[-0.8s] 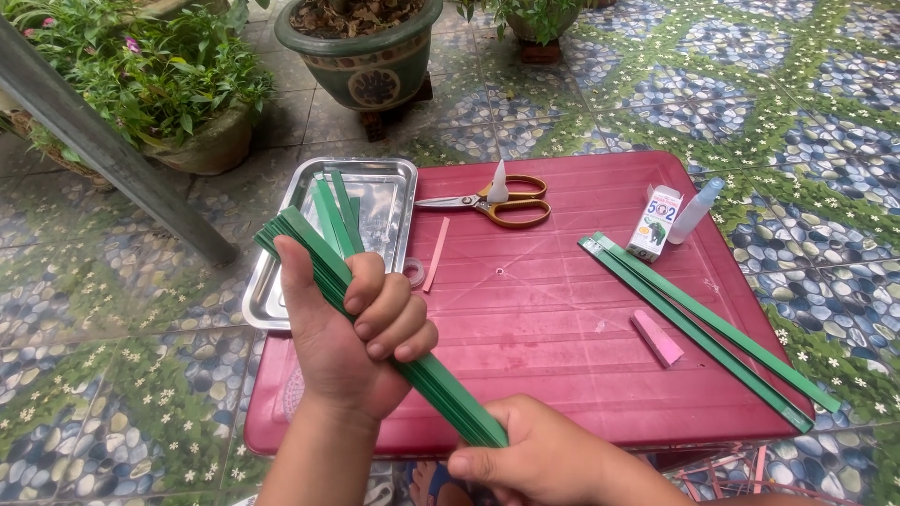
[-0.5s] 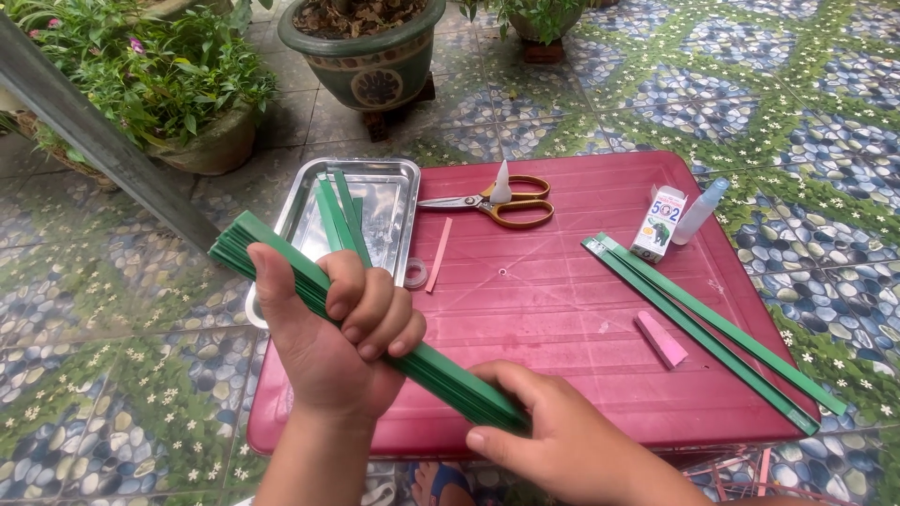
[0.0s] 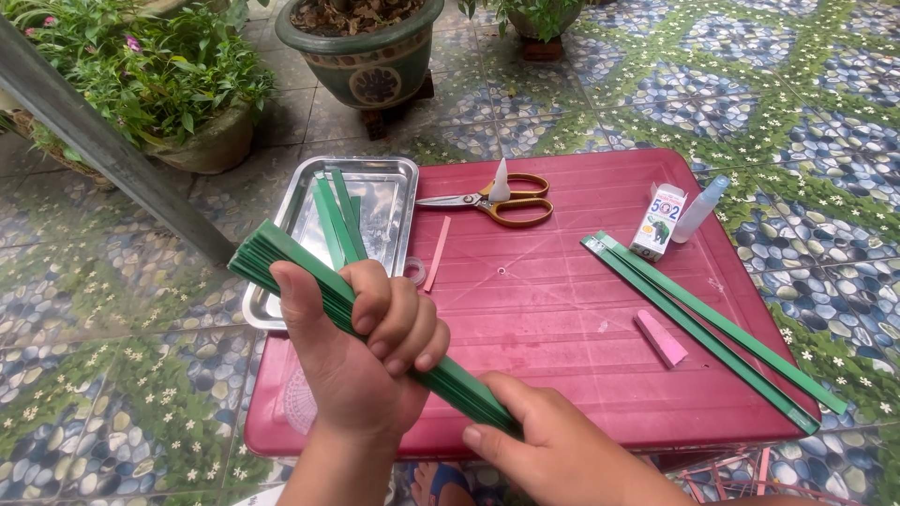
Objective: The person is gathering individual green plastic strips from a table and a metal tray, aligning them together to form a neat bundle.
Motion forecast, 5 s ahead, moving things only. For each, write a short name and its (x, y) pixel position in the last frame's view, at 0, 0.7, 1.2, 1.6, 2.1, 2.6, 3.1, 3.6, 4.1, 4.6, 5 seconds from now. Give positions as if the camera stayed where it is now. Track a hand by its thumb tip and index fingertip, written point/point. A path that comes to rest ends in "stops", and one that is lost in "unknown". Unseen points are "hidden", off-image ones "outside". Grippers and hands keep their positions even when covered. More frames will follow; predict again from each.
bundle of green plastic strips: (394, 349) (422, 361) (430, 371) (436, 378) (448, 384) (453, 383) (448, 378) (449, 377) (559, 271) (589, 238) (525, 295)
left hand: (280, 272)/(364, 332) (191, 294)/(342, 336) (232, 264)/(323, 360) (293, 276)/(317, 367) (311, 293)/(338, 377) (308, 309)/(339, 386) (280, 309)/(318, 387) (294, 305)/(324, 379) (261, 266)/(316, 255) (277, 262)/(318, 263) (284, 264)/(326, 266)
right hand: (463, 430)/(453, 408) (507, 415)/(527, 434) (507, 417)/(529, 438) (514, 420)/(537, 437) (524, 420)/(545, 436) (535, 415)/(550, 427) (499, 401)/(536, 434) (529, 411)/(560, 424) (538, 354)/(580, 402) (549, 349)/(597, 388) (547, 354)/(594, 391)

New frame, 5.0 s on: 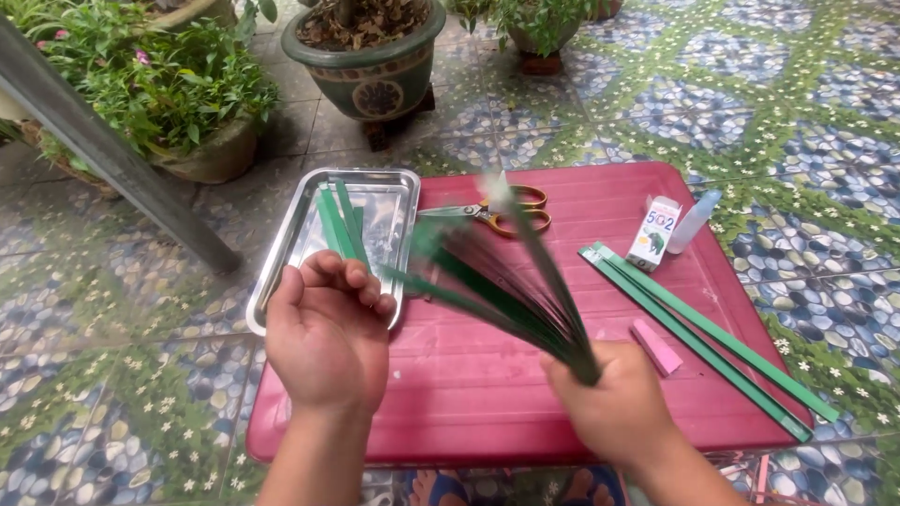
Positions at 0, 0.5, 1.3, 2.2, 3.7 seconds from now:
bundle of green plastic strips: (523, 302) (490, 295) (571, 322) (472, 392) (434, 382)
left hand: (292, 271)/(331, 273) (402, 323)/(461, 252) (418, 374)/(482, 258) (400, 281)/(430, 345) (292, 272)/(340, 360)
right hand: (544, 360)/(590, 396) (512, 402)/(559, 410) (510, 386)/(566, 429) (481, 445)/(529, 452) (483, 443)/(523, 462)

